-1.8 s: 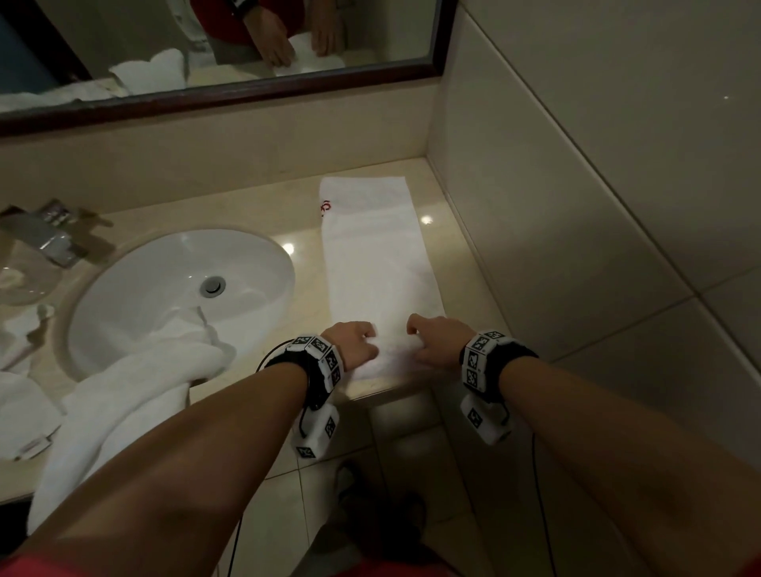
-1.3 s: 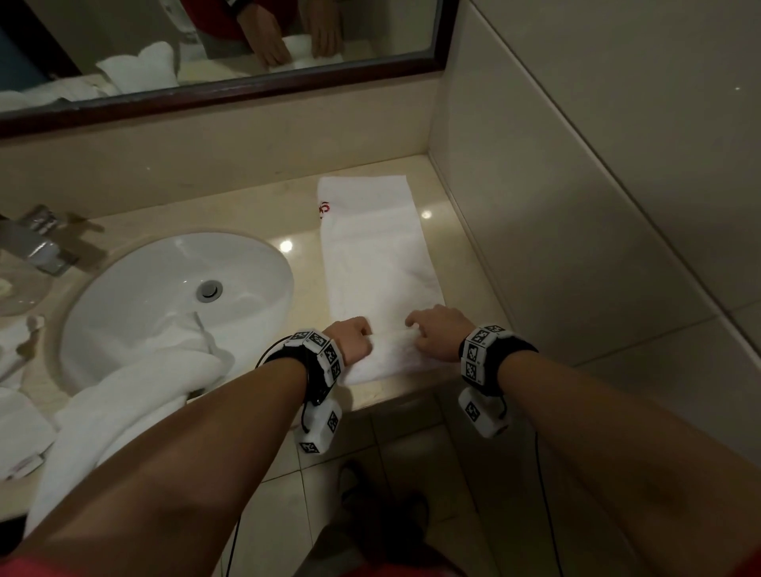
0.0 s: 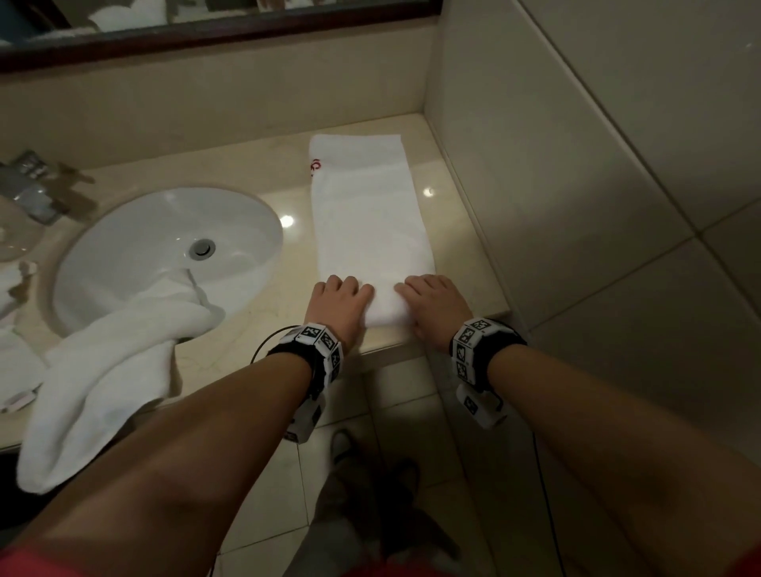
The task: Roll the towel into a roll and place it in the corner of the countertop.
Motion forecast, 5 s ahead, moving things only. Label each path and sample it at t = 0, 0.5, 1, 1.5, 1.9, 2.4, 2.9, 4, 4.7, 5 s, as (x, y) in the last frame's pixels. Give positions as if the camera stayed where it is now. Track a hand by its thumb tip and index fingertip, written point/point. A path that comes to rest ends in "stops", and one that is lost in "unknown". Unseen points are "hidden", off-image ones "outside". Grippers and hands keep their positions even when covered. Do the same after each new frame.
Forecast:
white towel with red logo: (370, 228) (369, 247) (365, 247) (368, 256) (368, 261) (368, 258) (370, 259) (367, 273) stops
left hand: (356, 323)/(365, 293) (369, 338)/(369, 304) (363, 315)/(363, 297) (360, 303)/(361, 297) (358, 305)/(361, 304) (348, 300)/(360, 296) (360, 340)/(361, 303) (367, 331)/(360, 301) (349, 310)/(350, 286) (350, 297)/(352, 287)
right hand: (417, 322)/(401, 293) (417, 335)/(399, 300) (406, 318)/(394, 293) (403, 308)/(398, 295) (401, 303)/(405, 296) (410, 294)/(407, 284) (414, 339)/(406, 302) (413, 329)/(401, 300) (398, 305)/(391, 277) (394, 298)/(389, 278)

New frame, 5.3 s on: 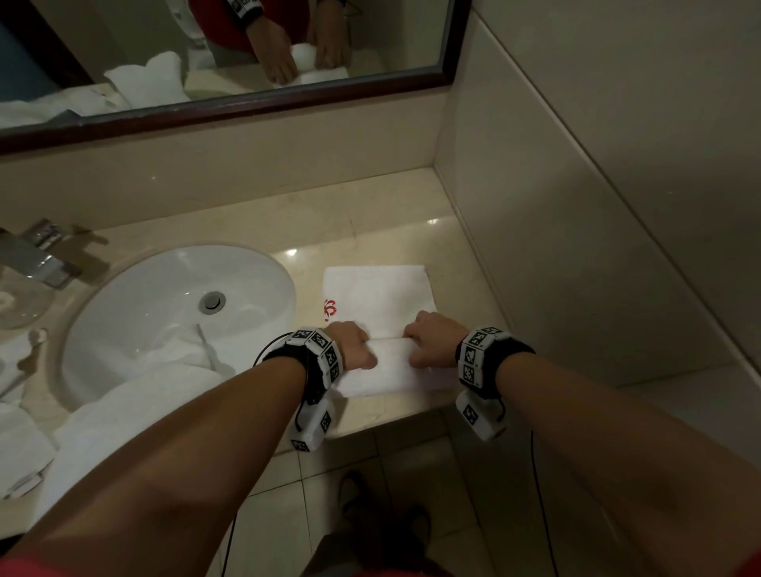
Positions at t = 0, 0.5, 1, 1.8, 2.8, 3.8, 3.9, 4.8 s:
white towel with red logo: (385, 334) (386, 333) (391, 337) (389, 357) (381, 367) (380, 351) (380, 351) (380, 343)
left hand: (370, 363)/(366, 353) (361, 350)/(376, 340) (369, 392)/(374, 347) (388, 404)/(380, 356) (359, 379)/(362, 364) (354, 348)/(359, 328) (351, 341)/(360, 331) (362, 370)/(367, 326)
right hand: (410, 360)/(407, 344) (417, 346)/(410, 334) (428, 380)/(420, 358) (437, 403)/(410, 362) (403, 394)/(391, 352) (404, 358)/(405, 334) (407, 355)/(405, 337) (410, 364)/(395, 318)

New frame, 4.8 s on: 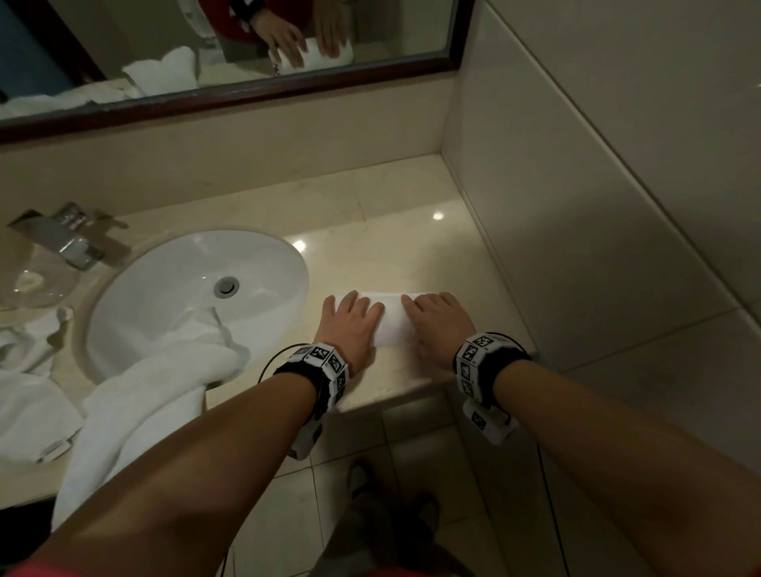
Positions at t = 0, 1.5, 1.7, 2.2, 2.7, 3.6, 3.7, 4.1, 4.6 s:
white towel with red logo: (391, 319) (396, 344) (338, 368) outside outside outside outside outside outside
left hand: (374, 344)/(378, 303) (353, 311)/(364, 267) (293, 295)/(284, 229) (80, 402)/(60, 347) outside outside outside outside outside
right hand: (420, 339)/(405, 295) (409, 343)/(399, 298) (351, 352)/(359, 311) (76, 441)/(142, 388) outside outside outside outside outside

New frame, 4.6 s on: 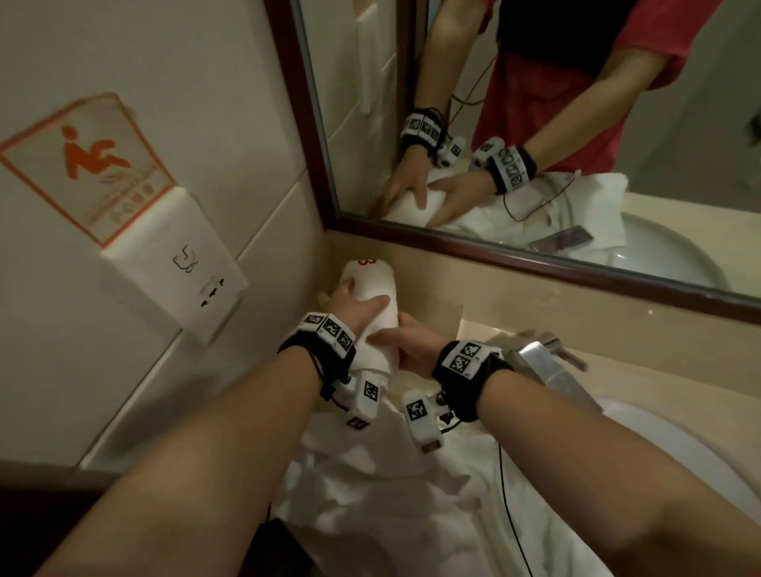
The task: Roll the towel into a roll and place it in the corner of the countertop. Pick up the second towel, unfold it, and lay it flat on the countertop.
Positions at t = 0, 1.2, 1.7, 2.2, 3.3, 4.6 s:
white towel with red logo: (371, 314) (353, 291) (345, 284) (347, 291) (335, 322) (335, 322)
white towel with red flower logo: (535, 523) (535, 523) (535, 523) (535, 523) (535, 523) (493, 512)
left hand: (390, 295)/(353, 279) (359, 321)/(338, 288) (349, 311)/(333, 281) (361, 326)/(337, 291) (581, 502)/(566, 475) outside
right hand: (365, 342)/(366, 328) (357, 291)/(363, 287) (350, 300)/(363, 279) (367, 310)/(387, 291) (640, 507)/(624, 446) outside

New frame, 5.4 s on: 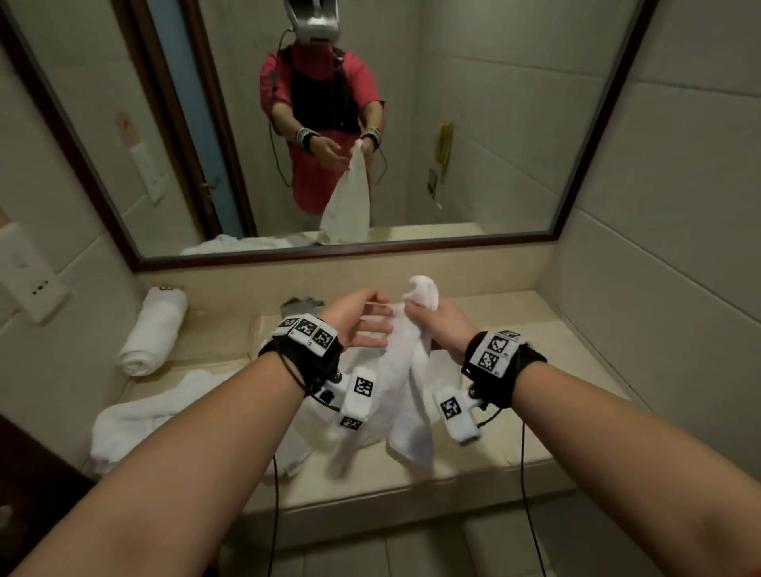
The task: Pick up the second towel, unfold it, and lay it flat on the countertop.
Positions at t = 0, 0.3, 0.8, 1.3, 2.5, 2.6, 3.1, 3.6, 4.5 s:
white towel with red flower logo: (398, 375) (421, 359) (423, 332) (483, 318) (640, 363) (642, 360) (629, 340) (572, 334) (538, 417)
left hand: (382, 294)/(390, 303) (424, 317)/(408, 288) (422, 282)/(436, 284) (459, 289)/(466, 298) (656, 319)/(664, 303) (648, 319)/(651, 311) (567, 284)/(566, 277) (523, 213)/(513, 215) (554, 306)/(553, 303)
right hand: (408, 309)/(402, 312) (417, 265)/(412, 273) (456, 234)/(444, 245) (532, 206)/(516, 198) outside/(751, 246) outside outside (723, 272)/(705, 266) (642, 363)/(629, 360)

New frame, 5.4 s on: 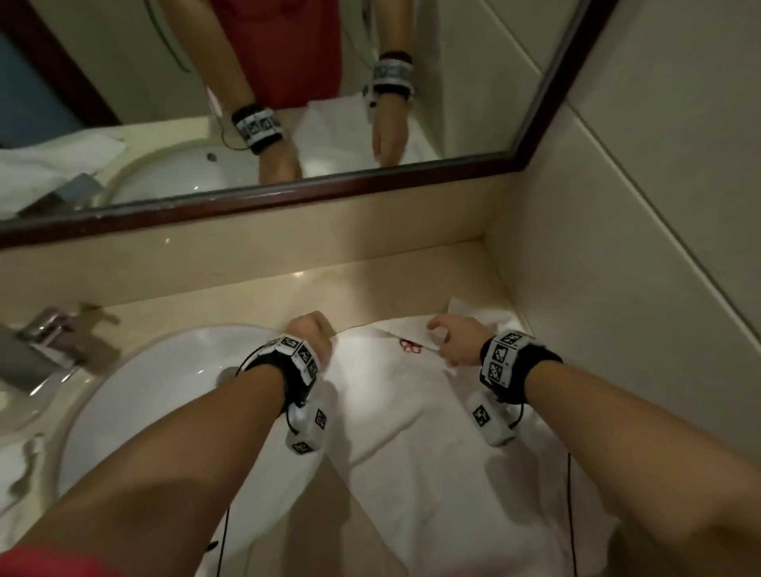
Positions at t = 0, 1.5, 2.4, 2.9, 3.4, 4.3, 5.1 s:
white towel with red flower logo: (434, 446) (439, 379) (442, 410) (434, 422) (453, 448) (460, 465) (472, 542)
left hand: (324, 350)/(333, 340) (329, 257)/(328, 255) (386, 344)/(383, 335) (414, 442)/(408, 429) (414, 562)/(406, 558) outside outside
right hand: (443, 349)/(430, 328) (455, 249)/(459, 242) (484, 338)/(485, 308) (537, 473)/(545, 433) outside/(576, 539) outside outside

